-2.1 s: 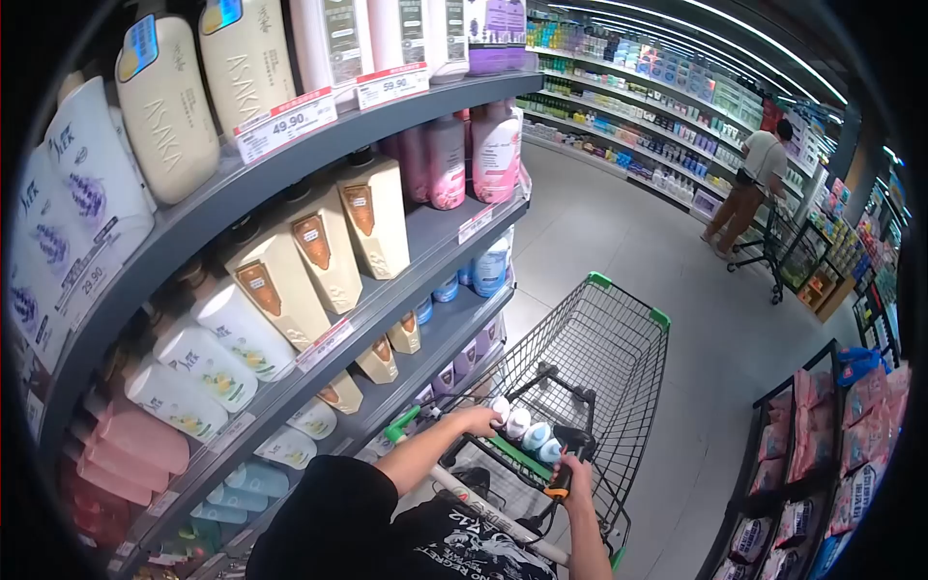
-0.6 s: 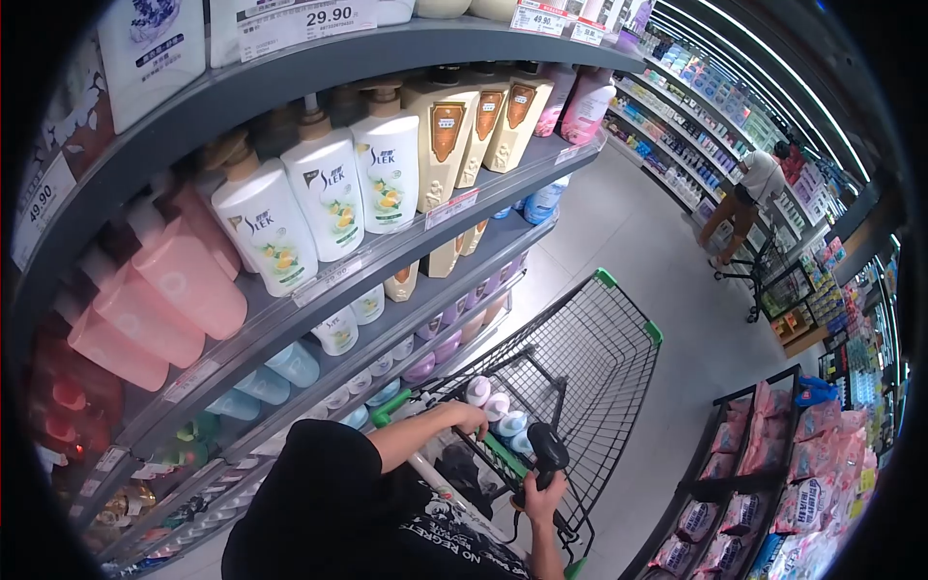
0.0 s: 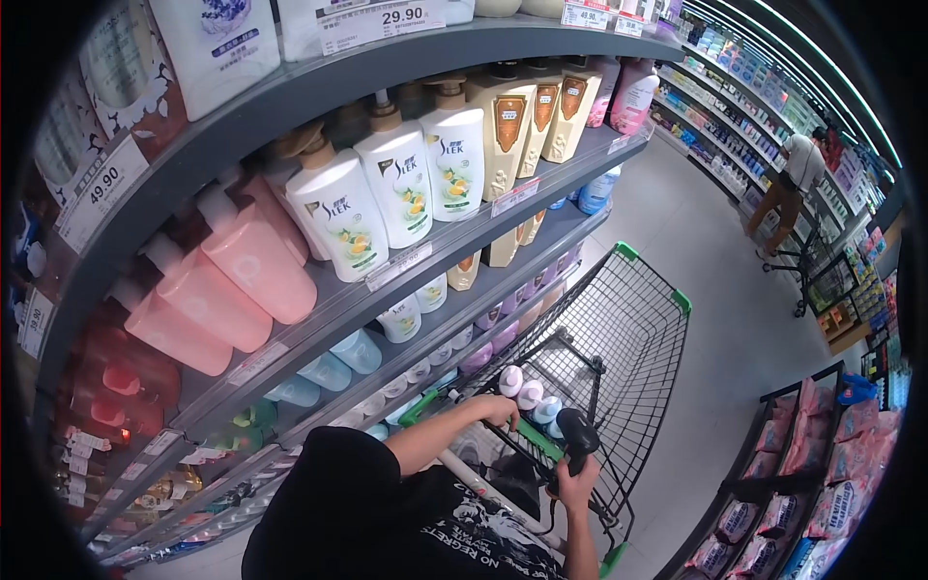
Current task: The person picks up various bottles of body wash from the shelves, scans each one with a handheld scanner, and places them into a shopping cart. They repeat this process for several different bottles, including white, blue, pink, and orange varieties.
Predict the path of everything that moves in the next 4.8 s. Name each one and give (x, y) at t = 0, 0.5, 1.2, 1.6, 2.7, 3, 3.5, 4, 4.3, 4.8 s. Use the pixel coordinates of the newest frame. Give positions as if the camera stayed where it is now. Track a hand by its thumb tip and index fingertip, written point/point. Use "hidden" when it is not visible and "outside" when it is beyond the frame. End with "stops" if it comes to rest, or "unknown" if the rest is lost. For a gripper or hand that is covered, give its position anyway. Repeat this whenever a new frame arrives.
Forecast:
black and orange handheld scanner: (576, 439) (559, 448) (545, 462) (545, 463) (551, 460) (566, 478) (526, 499) (573, 493) (589, 489) (602, 484)
white bottle with gold pump: (339, 213) (339, 213) (350, 218) (358, 221) (336, 306) (413, 409) (449, 413) (506, 404) (564, 386) (600, 413)
left hand: (494, 423)/(511, 431) (491, 413)/(505, 401) (315, 157)/(282, 153) (344, 144)/(321, 151) (251, 296)/(219, 272) (320, 372)/(333, 337) (430, 411)/(421, 365) (537, 399)/(532, 379) (583, 400)/(583, 387) (607, 425)/(611, 414)
right hand: (561, 460)/(570, 451) (546, 470)/(556, 460) (533, 481)/(543, 471) (531, 484)/(543, 474) (539, 478)/(544, 468) (559, 490)/(559, 476) (532, 514)/(512, 488) (577, 504)/(570, 483) (588, 499)/(582, 483) (602, 492)/(596, 475)

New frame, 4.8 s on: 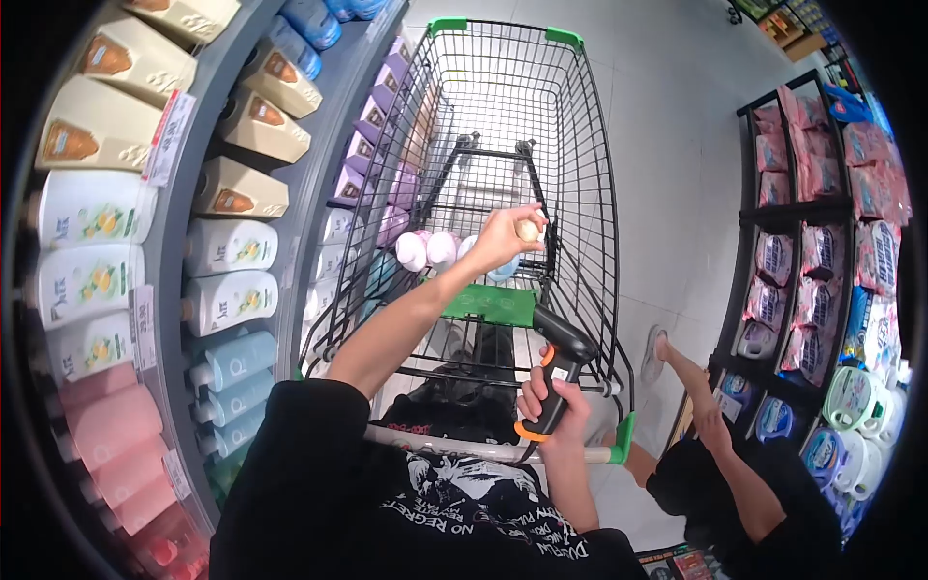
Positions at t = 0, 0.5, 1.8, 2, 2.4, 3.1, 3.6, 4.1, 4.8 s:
black and orange handheld scanner: (557, 367) (554, 352) (481, 346) (486, 343) (488, 341) (492, 352) (489, 353) (487, 358) (529, 423)
white bottle with gold pump: (528, 232) (529, 261) stops
white bottle with gold pump: (90, 345) (90, 345) (90, 345) (90, 345) (90, 345) (90, 345) (92, 364) (82, 396) (183, 423)
left hand: (541, 250)/(538, 234) (537, 286)/(542, 284) (310, 322)/(301, 293) (235, 376)/(222, 353) (79, 403)/(59, 400) unknown
right hand: (558, 382)/(543, 354) (554, 373)/(540, 342) (475, 370)/(481, 349) (482, 359)/(482, 343) (485, 356)/(489, 351) (484, 371)/(491, 359) (480, 374)/(484, 354) (480, 381)/(485, 364) (517, 449)/(510, 418)

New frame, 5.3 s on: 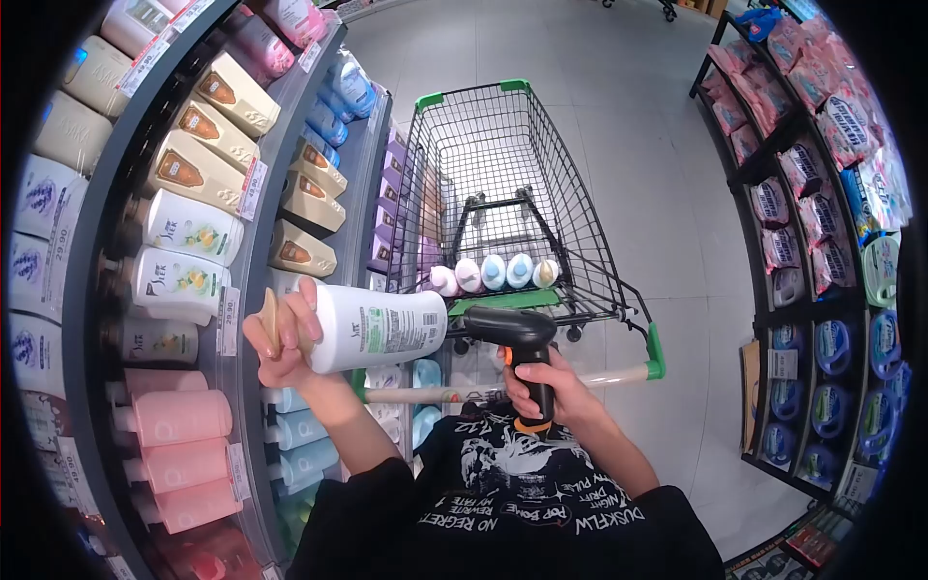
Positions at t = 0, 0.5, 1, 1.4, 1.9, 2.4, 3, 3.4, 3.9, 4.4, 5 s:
black and orange handheld scanner: (525, 352) (617, 326) (621, 317) (621, 305) (628, 301) (622, 295) (621, 295) (620, 292) (622, 290) (613, 282) (617, 283)
white bottle with gold pump: (545, 273) (545, 273) (545, 273) (545, 273) (545, 273) (541, 261) (537, 269) (535, 297) (534, 315) stops
white bottle with gold pump: (365, 326) (467, 221) (569, 225) (567, 256) (562, 245) (557, 239) (557, 239) (559, 238) (558, 242) (559, 253) (560, 312)
left hand: (295, 358)/(269, 359) (460, 223)/(452, 210) (577, 234)/(574, 228) (568, 281)/(571, 278) (566, 264)/(572, 262) (553, 272)/(557, 264) (544, 259)/(544, 260) (563, 246)/(551, 223) (558, 263)/(563, 260) (561, 273)/(567, 267) (515, 268)/(521, 246)
right hand: (522, 372)/(503, 357) (615, 343)/(603, 324) (625, 335)/(608, 314) (625, 322)/(610, 303) (628, 316)/(615, 302) (624, 311)/(610, 297) (621, 309)/(609, 295) (622, 308)/(609, 294) (622, 304)/(609, 292) (615, 296)/(603, 284) (617, 296)/(606, 285)

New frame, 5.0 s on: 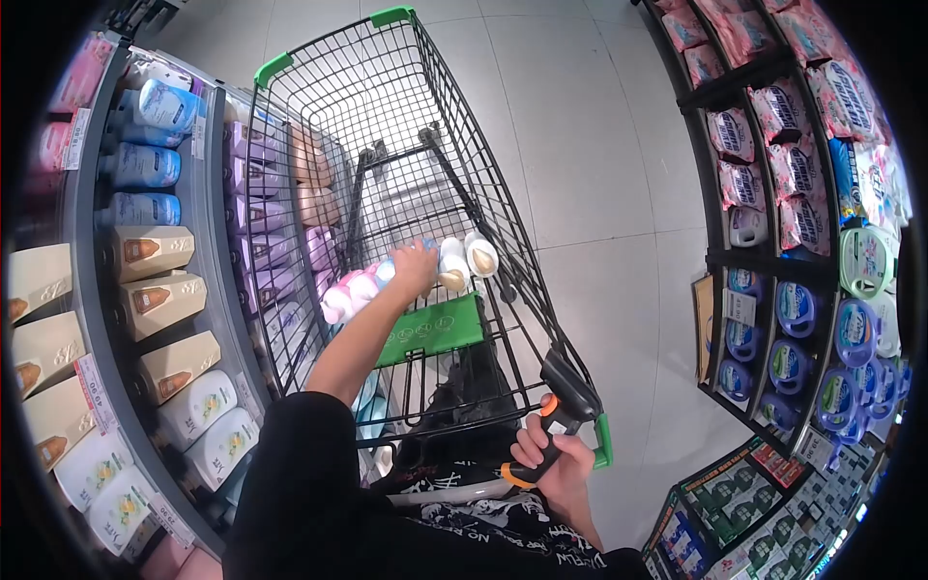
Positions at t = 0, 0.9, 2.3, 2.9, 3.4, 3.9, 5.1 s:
black and orange handheld scanner: (561, 406) (557, 434) (475, 557) (498, 574) (511, 571) (502, 577) (485, 566)
blue pump bottle: hidden hidden (296, 575) (293, 532) (312, 557) outside (365, 483)
left hand: (424, 291)/(427, 255) (390, 341)/(382, 299) (334, 556)/(318, 553) (259, 538)/(265, 528) (296, 562)/(292, 562) outside (354, 484)/(342, 476)
right hand: (561, 438)/(545, 403) (554, 455)/(545, 423) (477, 565)/(473, 553) outside/(489, 569) outside/(505, 566) outside/(493, 573) outside/(479, 563)

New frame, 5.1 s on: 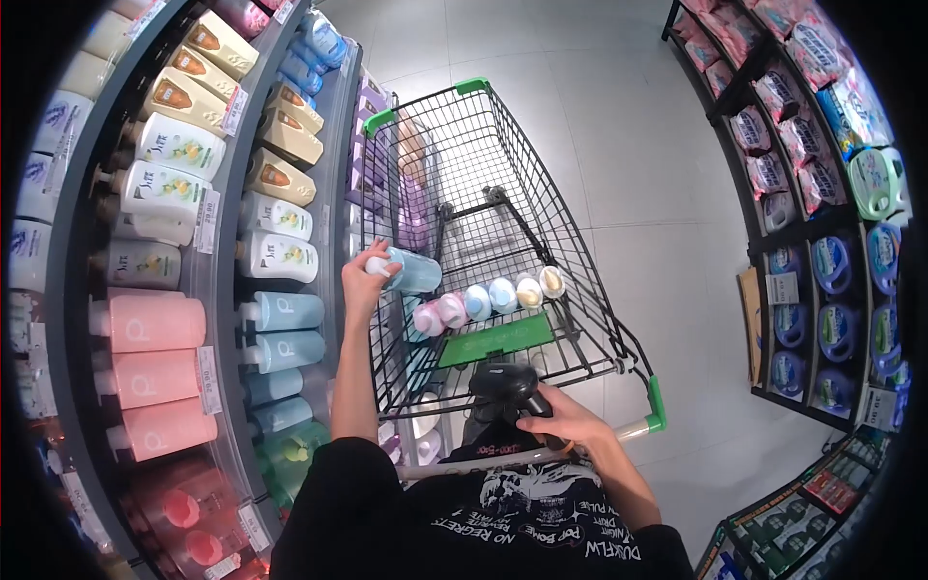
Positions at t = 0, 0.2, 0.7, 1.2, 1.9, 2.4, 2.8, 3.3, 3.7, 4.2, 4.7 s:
black and orange handheld scanner: (518, 394) (521, 377) (525, 361) (502, 378) (510, 377) (505, 390) (496, 430) (499, 399) (513, 369) (508, 368) (468, 396)
blue pump bottle: (409, 270) (422, 259) (437, 277) stops
blue pump bottle: (287, 349) (287, 349) (287, 349) (287, 349) (294, 369) (352, 386) (381, 401) (382, 340) (441, 241) (457, 265) (457, 267)
left hand: (399, 268)/(390, 258) (429, 261)/(419, 254) (434, 281)/(434, 271) (269, 361)/(254, 380) (267, 382)/(264, 385) (299, 415)/(296, 401) (311, 407)/(319, 386) (338, 335)/(338, 316) (442, 235)/(436, 224) (457, 270)/(459, 261) (366, 315)/(359, 301)
right hand: (517, 425)/(510, 397) (518, 408)/(519, 389) (520, 390)/(523, 374) (501, 403)/(498, 386) (509, 406)/(501, 382) (507, 421)/(497, 397) (516, 461)/(492, 434) (516, 435)/(502, 410) (513, 404)/(513, 389) (508, 399)/(514, 391) (478, 429)/(471, 413)

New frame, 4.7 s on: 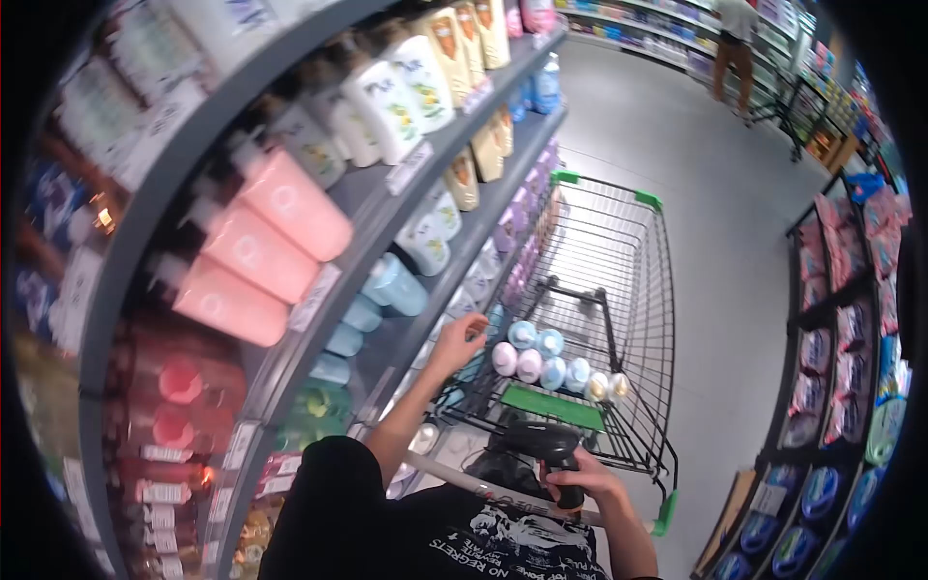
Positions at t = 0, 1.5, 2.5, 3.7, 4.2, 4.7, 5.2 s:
black and orange handheld scanner: (551, 452) (557, 458) (590, 476) (594, 454) (596, 440) stops
pink pump bottle: (231, 302) (225, 354) (398, 460) (562, 324) (584, 330) (575, 353) (576, 349)
left hand: (483, 340)/(484, 324) (173, 350)/(147, 352) (324, 466)/(305, 442) (590, 291)/(581, 280) (601, 329)/(601, 327) (577, 356)/(588, 354) (572, 352)/(585, 342)
right hand: (546, 482)/(542, 467) (558, 479)/(544, 462) (588, 500)/(570, 482) (584, 480)/(581, 463) (582, 455)/(581, 446) stops

